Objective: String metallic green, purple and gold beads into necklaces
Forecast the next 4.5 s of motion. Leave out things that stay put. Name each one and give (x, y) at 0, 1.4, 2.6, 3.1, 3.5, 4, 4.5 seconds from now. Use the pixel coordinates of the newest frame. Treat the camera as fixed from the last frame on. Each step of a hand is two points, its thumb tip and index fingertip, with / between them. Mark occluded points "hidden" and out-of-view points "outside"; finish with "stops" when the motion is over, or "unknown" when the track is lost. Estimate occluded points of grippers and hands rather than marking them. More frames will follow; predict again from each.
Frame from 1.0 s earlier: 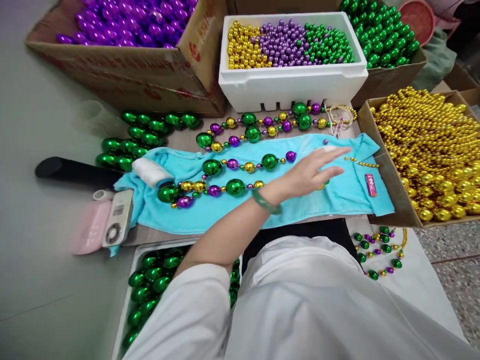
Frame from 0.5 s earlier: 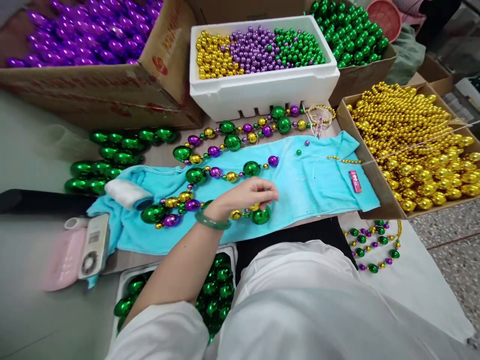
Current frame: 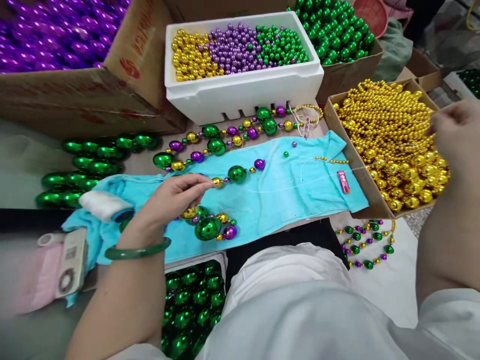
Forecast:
green, purple and gold bead strand: (204, 205) (190, 200) (191, 203) stops
short string of small gold beads: (331, 160) hidden hidden (309, 161) (325, 164) stops
thin white thread: (289, 168) (297, 174) (311, 178) (314, 176) (312, 176) (311, 185) (316, 187)
left hand: (217, 185)/(217, 191) (320, 195)/(321, 197) (306, 176)/(308, 177) (302, 178)/(304, 178) (301, 179)/(303, 178) (295, 175)/(296, 174) (268, 185)/(268, 183)

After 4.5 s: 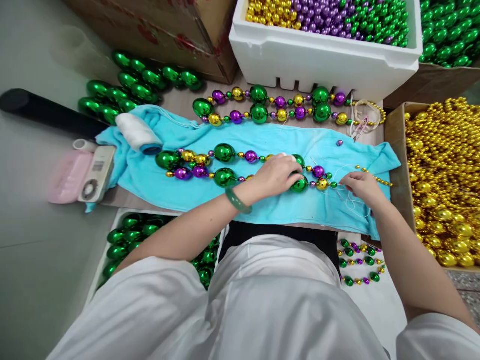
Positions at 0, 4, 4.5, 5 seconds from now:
green, purple and gold bead strand: (225, 166) (251, 170) (220, 156) (246, 155)
thin white thread: (347, 196) hidden (330, 184) (308, 164)
left hand: (302, 175)/(300, 173) (174, 161)/(161, 144) (219, 150)/(218, 143) (312, 175)/(311, 158)

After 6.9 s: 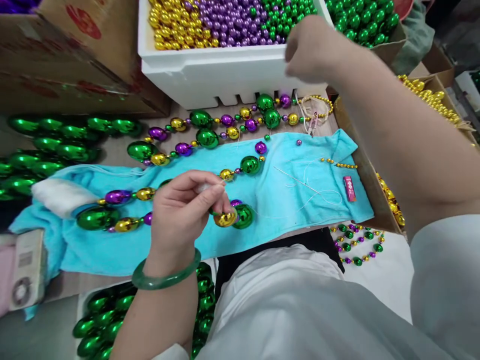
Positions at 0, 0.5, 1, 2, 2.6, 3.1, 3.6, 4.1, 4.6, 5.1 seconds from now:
green, purple and gold bead strand: (161, 200) (181, 199) (191, 198) (174, 194) stops
short string of small gold beads: (341, 164) (341, 164) (341, 164) (341, 164) (330, 159) (353, 163) (348, 162) (342, 161) (330, 162) (357, 163)
thin white thread: (270, 150) (256, 137) (277, 166) (290, 176) (294, 174) stops
left hand: (227, 190)/(223, 186) (170, 165)/(165, 160) (196, 169)/(194, 166) (236, 190)/(236, 189) (262, 192)/(264, 191) (265, 192)/(267, 191) (267, 191)/(267, 189) (268, 193)/(269, 191) (269, 193)/(272, 193) (274, 193)/(274, 192)
right hand: (282, 71)/(286, 77) (353, 107)/(340, 126) (335, 149)/(338, 153) (346, 172)/(343, 175) (337, 159)/(335, 161) (321, 161)/(320, 160) (329, 155)/(325, 157) (333, 149)/(330, 151) (327, 162)/(327, 163) (322, 158)/(320, 162)

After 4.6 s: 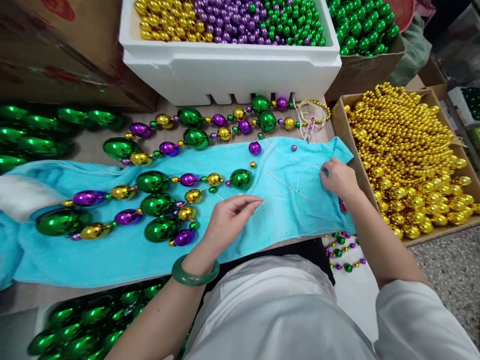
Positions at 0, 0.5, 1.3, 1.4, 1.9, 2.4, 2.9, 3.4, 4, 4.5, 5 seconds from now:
short string of small gold beads: (325, 172) (353, 175) (353, 181) (353, 182) (353, 188) (348, 200) (348, 200) (348, 200) (334, 187) (331, 187) (340, 185)
thin white thread: (289, 184) (290, 182) (290, 186) (290, 186) (291, 195) (293, 191) (292, 187) (288, 190) (297, 191) (304, 197) (294, 186)
left hand: (260, 204)/(262, 202) (264, 203)/(265, 202) (260, 199)/(261, 198) (261, 197)/(261, 198) (252, 207)/(252, 204) (289, 209)/(288, 208) (286, 203)/(288, 205) (282, 200)/(287, 195) (289, 205)/(294, 201) (299, 209)/(303, 208) (285, 197)/(292, 194)
right hand: (323, 171)/(322, 172) (317, 167)/(315, 170) (322, 165)/(320, 166) (325, 164)/(322, 167) (345, 166)/(345, 160) (307, 193)/(308, 183) (310, 185)/(311, 173) (300, 200)/(299, 193) (340, 180)/(339, 181) (340, 168)/(339, 164) (312, 132)/(310, 133)

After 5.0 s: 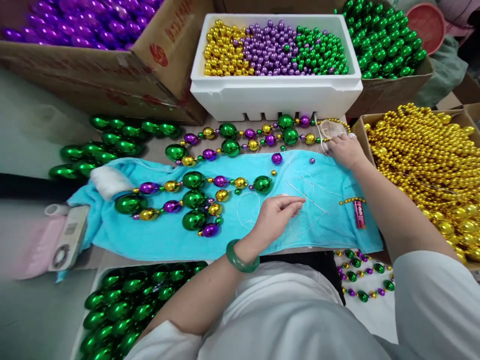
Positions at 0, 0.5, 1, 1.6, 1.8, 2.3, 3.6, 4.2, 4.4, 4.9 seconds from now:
pink thread snips with cord loop: (330, 138) (359, 233) (355, 252) (360, 214) (358, 215) (352, 217) stops
thin white thread: (309, 195) (317, 205) (334, 216) (324, 212) (319, 209) (309, 203) (312, 200) (316, 205) (313, 204) (299, 206)
left hand: (300, 205)/(307, 203) (318, 215)/(320, 214) (341, 243)/(345, 243) (316, 227)/(318, 227) (305, 219)/(308, 217) (293, 211)/(297, 209) (302, 208)/(304, 205) (311, 206)/(312, 204) (313, 210)/(315, 208) (306, 217)/(305, 220)
right hand: (330, 147)/(329, 148) (362, 238)/(354, 227) (355, 254)/(344, 250) (356, 214)/(359, 207) (350, 215)/(352, 212) (322, 207)/(318, 207) (362, 271)/(356, 271) (340, 255)/(336, 255) (314, 221)/(312, 217) (298, 211)/(299, 217)

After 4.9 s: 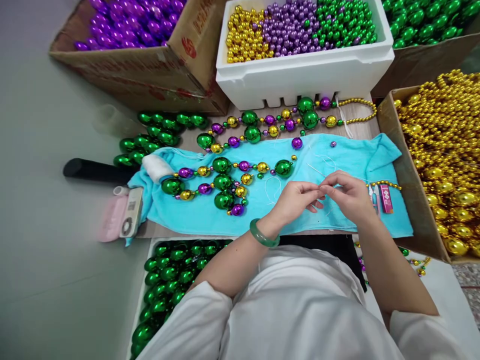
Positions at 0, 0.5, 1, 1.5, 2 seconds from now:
thin white thread: (321, 182) (326, 187) (331, 182) stops
left hand: (329, 192)/(327, 196) (328, 203)/(330, 206) (334, 194)/(334, 194) (326, 178)/(330, 179) (336, 193)/(332, 197)
right hand: (321, 186)/(322, 193) (331, 199)/(321, 186) (341, 188)/(341, 194) (331, 194)/(327, 198) (334, 188)/(335, 193)

